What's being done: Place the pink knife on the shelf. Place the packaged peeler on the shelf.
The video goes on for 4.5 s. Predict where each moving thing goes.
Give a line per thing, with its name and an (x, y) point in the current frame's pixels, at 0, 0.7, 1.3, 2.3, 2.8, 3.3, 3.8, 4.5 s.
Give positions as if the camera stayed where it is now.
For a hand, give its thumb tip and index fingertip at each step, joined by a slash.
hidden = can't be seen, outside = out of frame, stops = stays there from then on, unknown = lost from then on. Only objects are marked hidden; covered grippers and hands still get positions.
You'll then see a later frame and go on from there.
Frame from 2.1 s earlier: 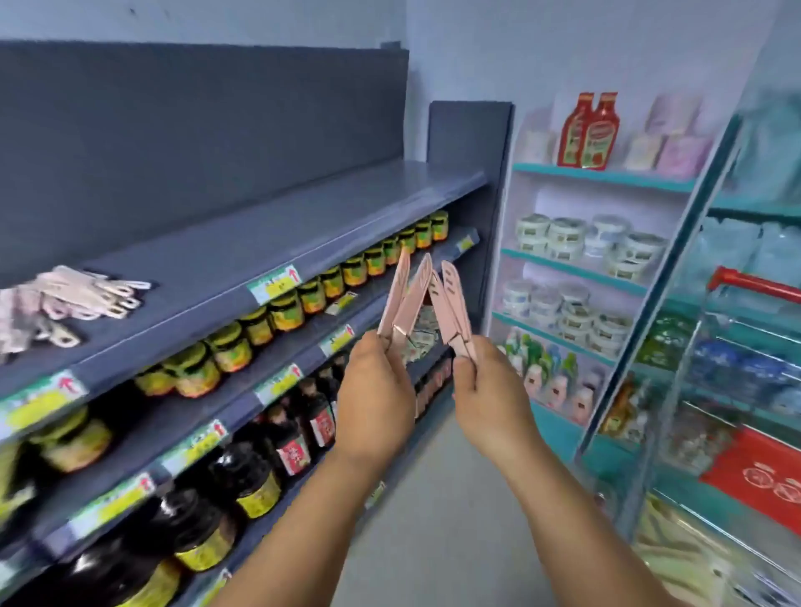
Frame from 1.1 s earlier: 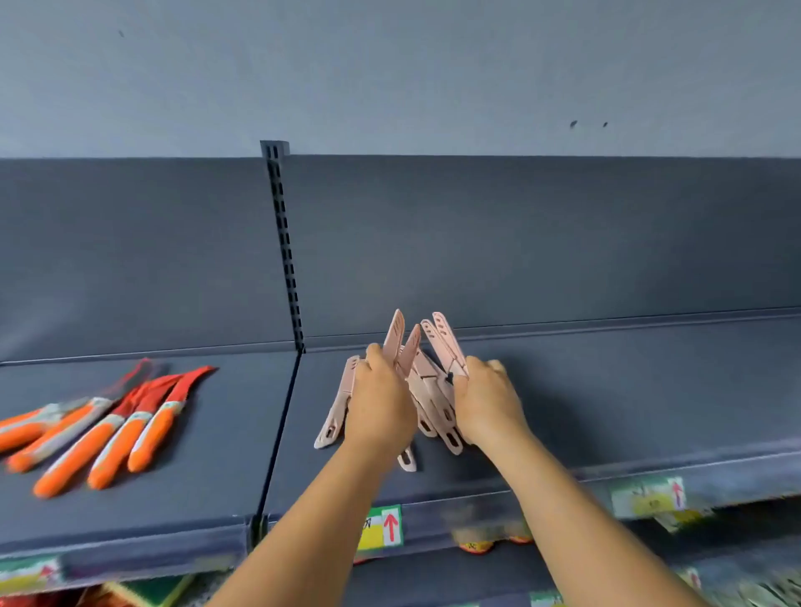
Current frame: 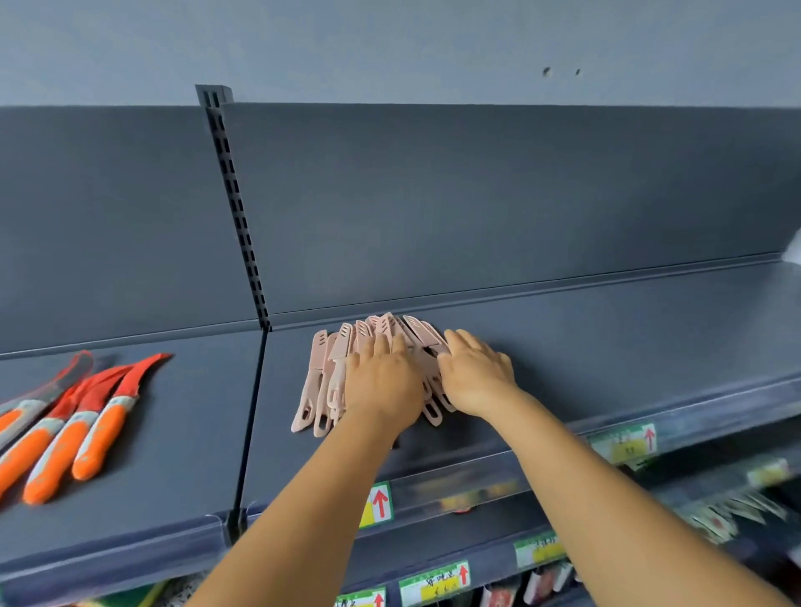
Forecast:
left hand: (409, 362)/(394, 322) outside/(669, 556) unknown
right hand: (446, 349)/(447, 329) outside unknown

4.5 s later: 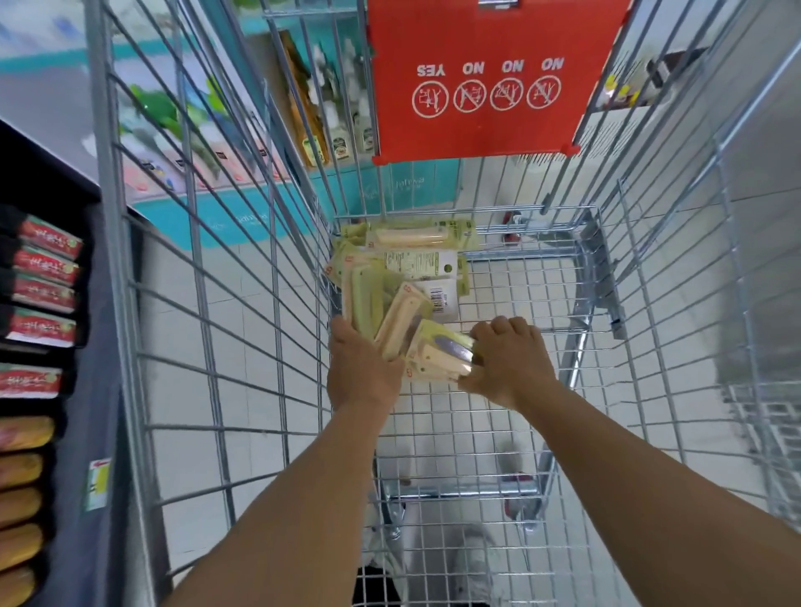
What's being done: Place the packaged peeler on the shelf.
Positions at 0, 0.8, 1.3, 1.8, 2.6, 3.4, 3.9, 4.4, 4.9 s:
green and beige packaged peelers: (383, 313) (389, 359) (400, 303) hidden hidden hidden hidden hidden hidden
beige packaged peelers: (444, 352) (487, 382) (536, 296) hidden hidden hidden hidden hidden hidden
left hand: (400, 354)/(348, 323) (425, 405)/(359, 370) (467, 350)/(341, 291) unknown
right hand: (455, 374)/(472, 335) (476, 415)/(509, 385) (494, 318)/(553, 285) unknown

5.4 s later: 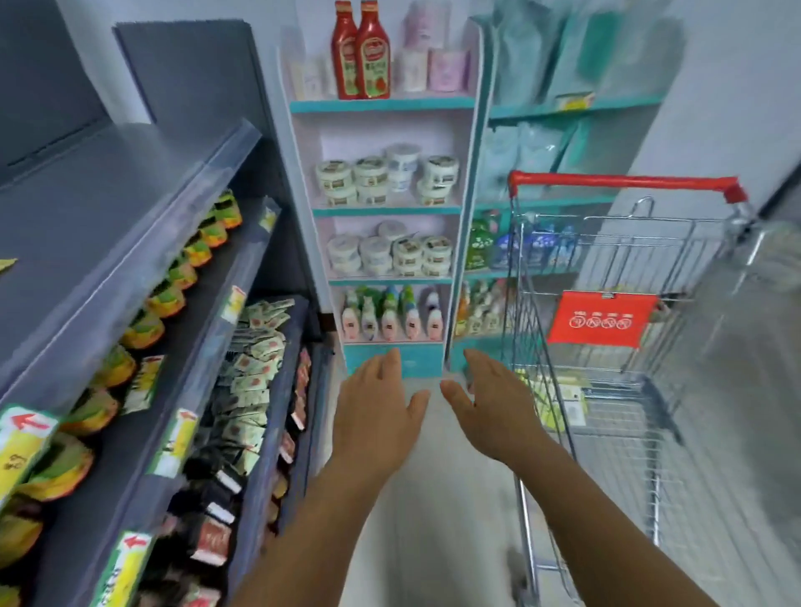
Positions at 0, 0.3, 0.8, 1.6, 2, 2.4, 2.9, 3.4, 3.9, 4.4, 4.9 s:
green and white-backed peeler packs: hidden hidden hidden (531, 388) (533, 399) (542, 406) (549, 416) (554, 416) (593, 386) (579, 313) (396, 268)
beige and white-backed peeler packs: hidden hidden hidden (555, 374) (552, 386) (570, 390) (557, 395) (569, 395) (630, 366) (648, 306) (487, 264)
left hand: (424, 378)/(394, 337) (544, 389)/(515, 346) (628, 375)/(598, 340) (554, 397)/(527, 378) (549, 412)/(532, 389) (549, 415)/(520, 388) (555, 427)/(524, 407) (562, 431)/(546, 426) (593, 404)/(580, 394) (589, 331)/(573, 326) (415, 291)/(391, 289)
right hand: (438, 373)/(464, 345) (554, 391)/(569, 369) (634, 374)/(638, 360) (566, 384)/(565, 364) (565, 388)/(568, 396) (572, 402)/(582, 398) (564, 403)/(567, 390) (575, 406)/(583, 409) (626, 373)/(627, 378) (645, 307)/(649, 310) (493, 270)/(491, 267)

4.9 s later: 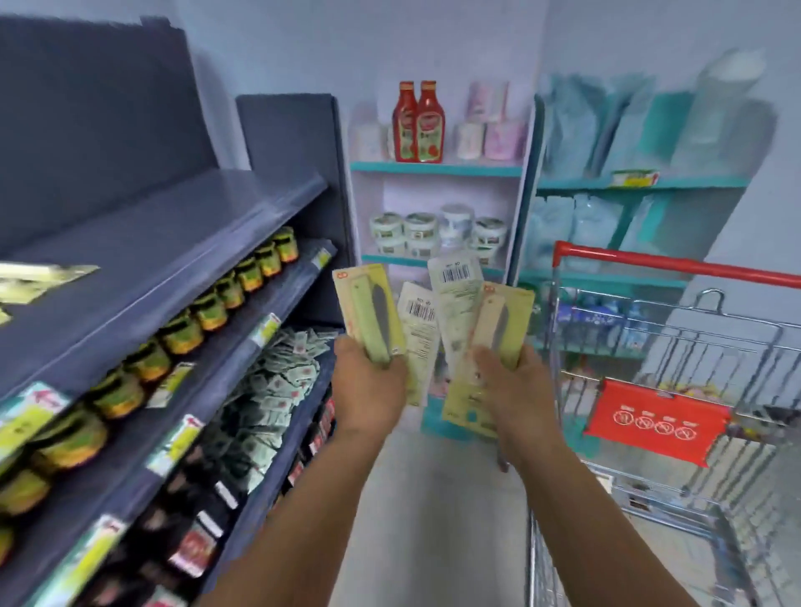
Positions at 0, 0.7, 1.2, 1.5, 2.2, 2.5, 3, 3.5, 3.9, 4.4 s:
green and white-backed peeler packs: (386, 325) outside outside outside outside outside outside hidden hidden hidden
beige and white-backed peeler packs: (482, 338) (110, 243) (37, 246) (45, 265) (86, 252) (86, 252) (86, 252) hidden hidden hidden
left hand: (398, 352)/(375, 345) outside outside (0, 301)/outside (23, 269)/outside (87, 329)/(62, 304) (299, 492)/(287, 449) (561, 599)/(530, 536) (690, 598)/(649, 530) (639, 506)/(618, 463)
right hand: (480, 346)/(481, 342) (104, 243)/(114, 206) (40, 235)/(38, 198) (46, 250)/(44, 236) (54, 244)/(70, 217) (116, 312)/(150, 272) (338, 488)/(376, 437) (579, 601)/(597, 555) (709, 596)/(715, 558) (684, 520)/(691, 502)

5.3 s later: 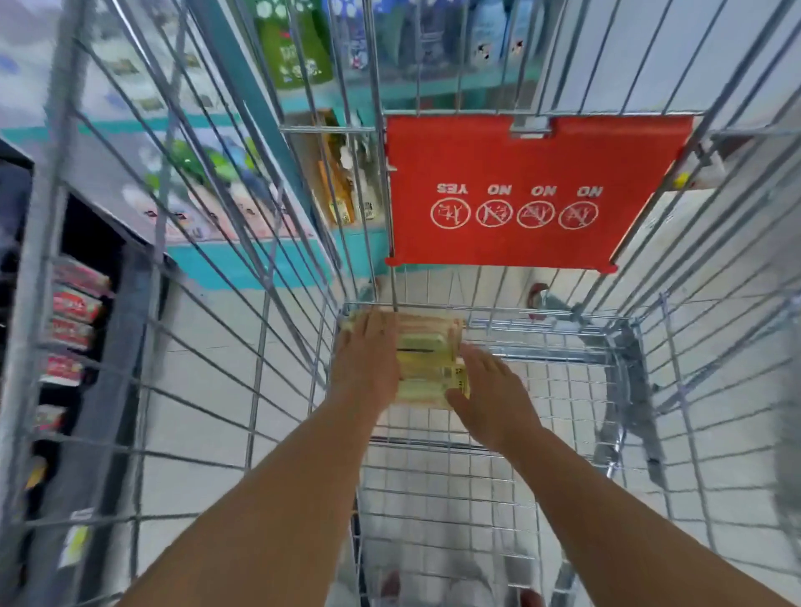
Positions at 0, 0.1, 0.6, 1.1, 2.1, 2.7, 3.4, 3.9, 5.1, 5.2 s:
green packaged peelers: (425, 375) (425, 382) (410, 398) (472, 373) (489, 360) (393, 376) (375, 389) (371, 395) hidden hidden
beige packaged peeler: (419, 329) (419, 329) (419, 329) (419, 329) (419, 329) (419, 329) (410, 352) (412, 351) hidden hidden
left hand: (384, 353)/(389, 300) (381, 354)/(387, 302) (383, 346)/(385, 308) (380, 352)/(370, 307) (405, 364)/(398, 348) (414, 379)/(387, 375) (384, 389)/(358, 380) (380, 395)/(358, 390) unknown
right hand: (448, 384)/(460, 338) (448, 391)/(454, 345) (433, 411)/(433, 370) (529, 387)/(519, 378) (520, 375)/(520, 387) (435, 378)/(420, 390) (429, 367)/(435, 335) (430, 373)/(435, 346) unknown

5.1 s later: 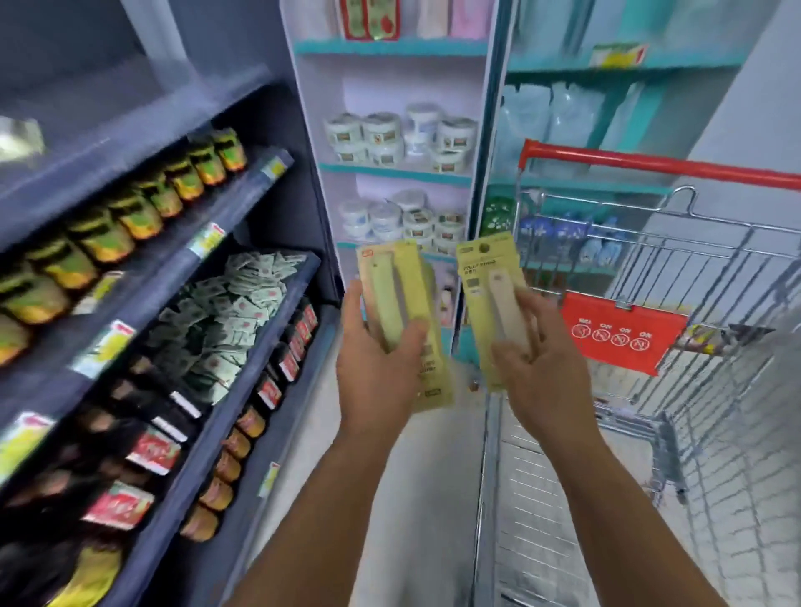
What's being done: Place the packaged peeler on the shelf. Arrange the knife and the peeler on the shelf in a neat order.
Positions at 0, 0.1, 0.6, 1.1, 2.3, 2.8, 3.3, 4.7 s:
green packaged peelers: (403, 319) (333, 307) outside outside outside outside hidden hidden
beige packaged peeler: (498, 310) (421, 292) outside outside outside outside hidden hidden
left hand: (421, 325)/(371, 277) (349, 311)/(302, 260) outside outside outside outside unknown
right hand: (500, 340)/(512, 281) (436, 325)/(445, 263) (44, 191)/(27, 104) outside outside outside unknown

